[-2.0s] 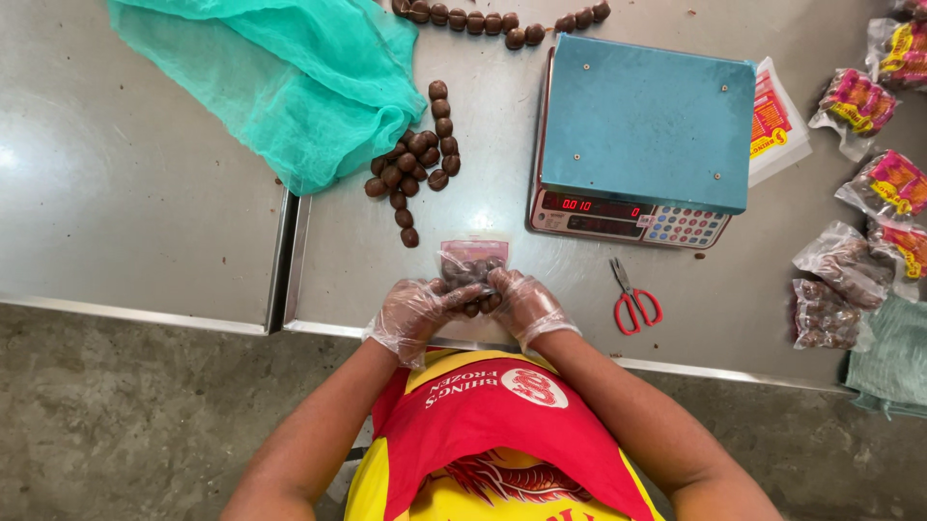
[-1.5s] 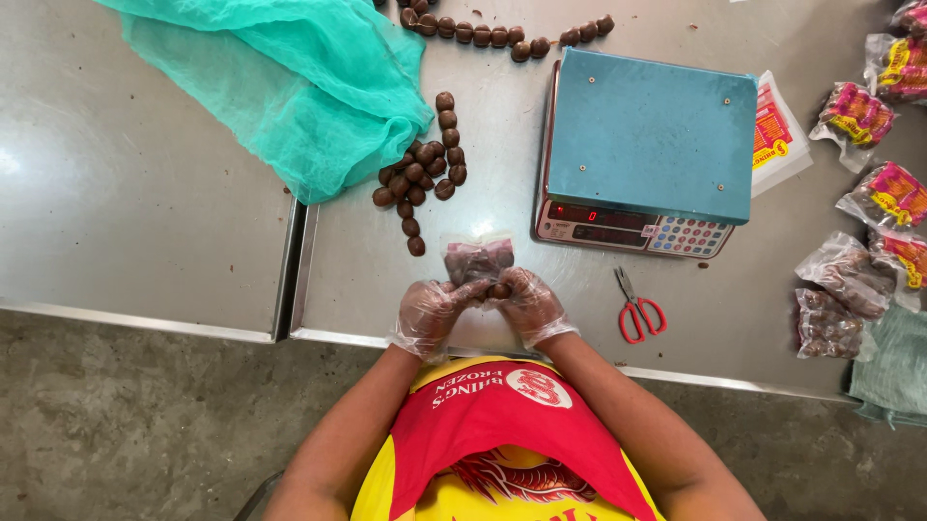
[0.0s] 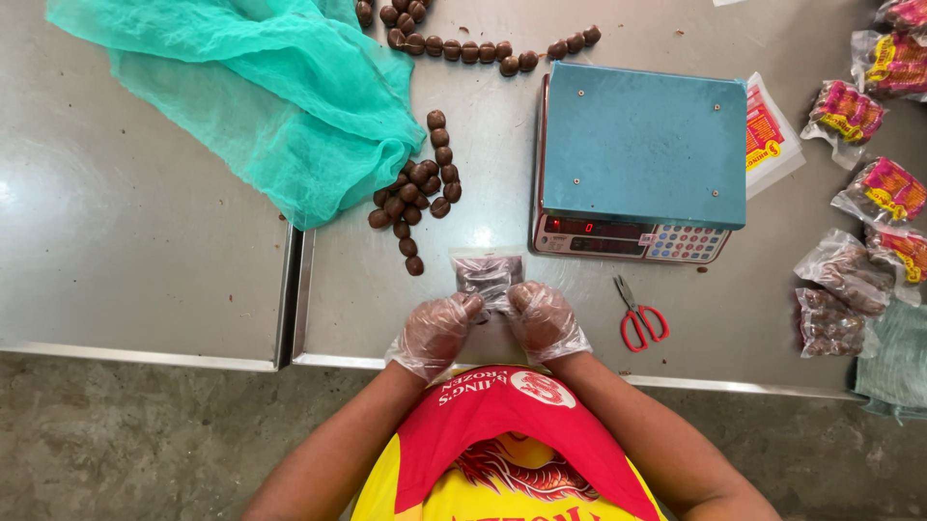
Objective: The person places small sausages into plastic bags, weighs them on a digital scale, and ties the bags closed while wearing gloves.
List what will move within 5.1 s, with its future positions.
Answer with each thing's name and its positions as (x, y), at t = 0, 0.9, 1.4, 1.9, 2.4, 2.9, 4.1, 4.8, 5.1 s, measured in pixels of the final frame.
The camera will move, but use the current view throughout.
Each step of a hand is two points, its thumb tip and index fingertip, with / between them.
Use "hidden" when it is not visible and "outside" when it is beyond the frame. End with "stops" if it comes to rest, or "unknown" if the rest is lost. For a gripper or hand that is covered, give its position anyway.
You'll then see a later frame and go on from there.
printed plastic bag of sausages: (488, 279) (484, 284) (482, 298) (477, 292) (479, 299) (484, 300) (471, 295) (473, 287) (469, 284)
left hand: (469, 311)/(477, 306) (490, 325)/(495, 319) (492, 345)/(495, 338) (482, 340)/(482, 330) (470, 339)/(473, 329) (477, 343)/(478, 340) (482, 329)/(486, 340) (463, 323)/(460, 313) (463, 313)/(469, 303)
right hand: (509, 307)/(511, 304) (492, 329)/(483, 295) (501, 334)/(480, 311) (487, 330)/(462, 296) (499, 344)/(488, 311) (498, 336)/(494, 314) (476, 325)/(476, 313) (490, 323)/(494, 308) (490, 317)/(491, 306)

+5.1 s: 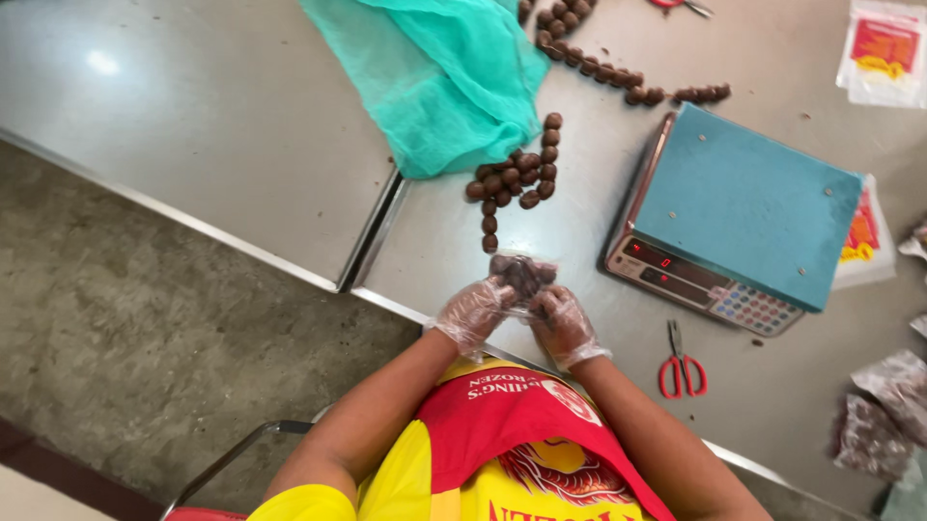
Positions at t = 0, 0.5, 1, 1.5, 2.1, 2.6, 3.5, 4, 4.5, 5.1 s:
left hand: (505, 304)/(515, 297) (509, 317)/(509, 314) (498, 304)/(525, 264) (517, 312)/(533, 267) (531, 317)/(531, 295) (529, 311)/(529, 286) (525, 332)/(543, 322) (529, 317)/(530, 309) (525, 318)/(526, 302) (531, 311)/(523, 293)
right hand: (529, 318)/(535, 307) (529, 307)/(541, 305) (545, 309)/(547, 302) (540, 325)/(547, 319) (528, 336)/(537, 335) (529, 332)/(539, 330) (523, 322)/(533, 298) (528, 314)/(535, 306) (529, 315)/(537, 303) (534, 317)/(539, 298)

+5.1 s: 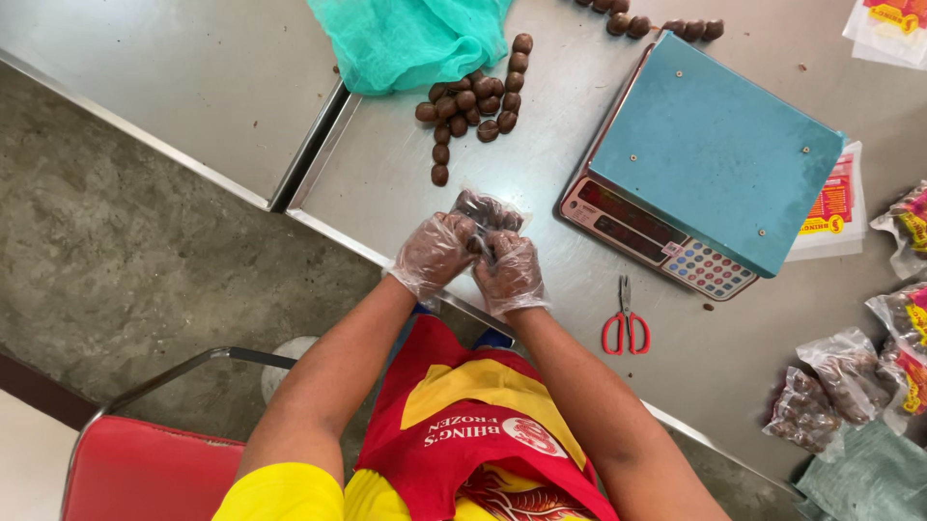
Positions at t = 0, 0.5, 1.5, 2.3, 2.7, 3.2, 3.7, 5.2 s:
left hand: (476, 256)/(468, 235) (474, 232)/(467, 224) (479, 229)/(482, 217) (490, 218)/(491, 217) (484, 216)/(495, 208) (481, 222)/(491, 207) (491, 217)/(492, 203) (431, 247)/(459, 242)
right hand: (479, 263)/(485, 243) (477, 250)/(482, 243) (480, 249)/(489, 241) (479, 245)/(488, 246) (479, 246)/(491, 243) (480, 247)/(490, 242) (478, 244)/(488, 242) (478, 283)/(488, 274)

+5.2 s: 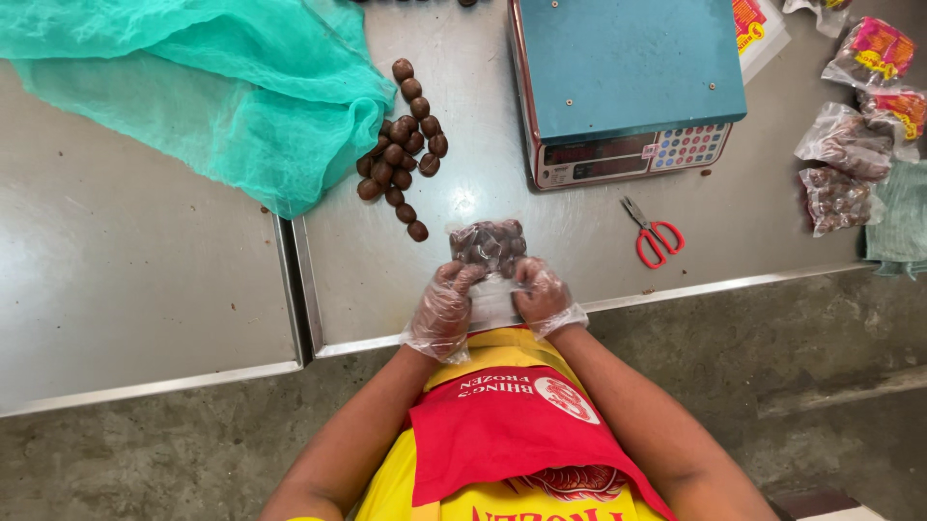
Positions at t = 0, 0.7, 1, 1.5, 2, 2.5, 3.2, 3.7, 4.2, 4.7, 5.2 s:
printed plastic bag of sausages: (488, 252) (514, 262) (533, 267) (551, 211) (562, 50) (545, 47) (571, 46) (628, 267) (695, 239) outside outside
left hand: (460, 294)/(480, 273) (480, 263)/(497, 257) (520, 270)/(514, 252) (539, 193)/(542, 190) (510, 1)/(504, 3) (451, 70)/(455, 82) (580, 36)/(574, 52) (670, 269)/(671, 262) (651, 229)/(624, 237) (542, 260)/(532, 262) (392, 182)/(373, 153)
right hand: (516, 289)/(519, 277) (545, 265)/(542, 253) (553, 258)/(551, 249) (598, 256)/(598, 248) (626, 269)/(625, 264) (625, 269)/(627, 265) (618, 260)/(620, 255) (641, 270)/(657, 248) (762, 216)/(747, 212) outside (717, 111)/(685, 127)

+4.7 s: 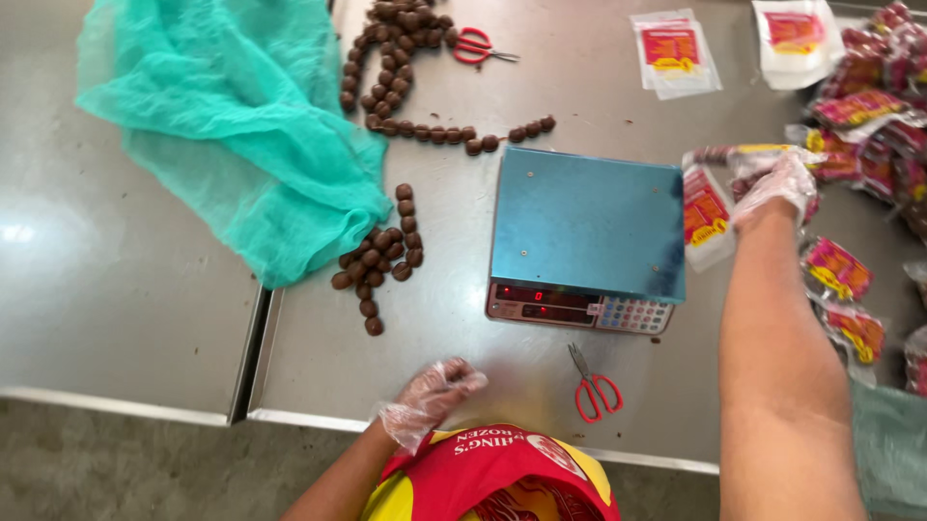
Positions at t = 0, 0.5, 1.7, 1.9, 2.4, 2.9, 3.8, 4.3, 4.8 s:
printed plastic bag of sausages: (742, 156) (642, 101) stops
string of small brown sausages: (359, 276) (363, 266) (458, 370) (442, 361) (437, 361) (416, 345) (420, 355) (428, 356) (417, 341)
clear plastic bag with red and yellow label: (707, 214) (707, 214) (707, 214) (707, 214) (707, 214) (707, 214) (707, 214) (707, 214) (707, 191)
left hand: (482, 381)/(478, 380) (381, 277)/(373, 250) (426, 342)/(439, 346) (437, 321)/(444, 302) (413, 372)/(428, 334) (381, 348)/(397, 315) (394, 394)/(412, 356) (490, 373)/(472, 350) (490, 397)/(463, 377)
right hand: (781, 158)/(769, 165) (646, 294)/(620, 300) (517, 352)/(520, 343) (490, 353)/(510, 331) (476, 368)/(463, 337) (441, 390)/(446, 362) (438, 404)/(438, 382) (724, 260)/(753, 250) (718, 222)/(720, 226)

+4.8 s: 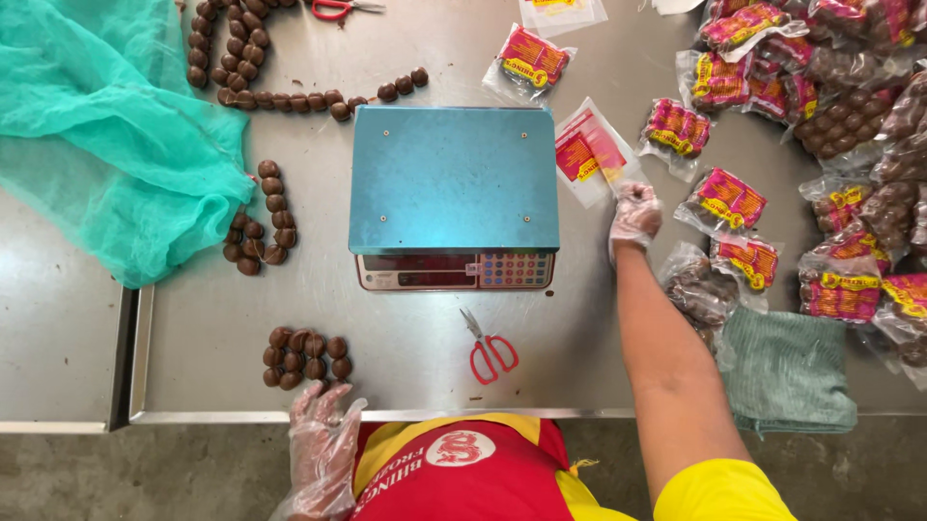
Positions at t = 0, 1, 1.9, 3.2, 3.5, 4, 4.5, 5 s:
clear plastic bag with red and yellow label: (605, 153) (544, 399) (453, 394) (324, 346) (284, 372) (278, 310) (266, 318) (287, 327)
left hand: (366, 406)/(343, 388) (549, 399)/(557, 378) (440, 378)/(457, 351) (320, 344)/(325, 349) (273, 357)/(278, 368) (266, 355)/(262, 325) (267, 338)/(255, 331) (279, 340)/(269, 336)
right hand: (627, 185)/(630, 189) (554, 370)/(551, 373) (439, 402)/(474, 404) (363, 367)/(354, 361) (319, 381)/(326, 371) (309, 320)/(321, 313) (289, 363)/(290, 344) (317, 370)/(313, 352)

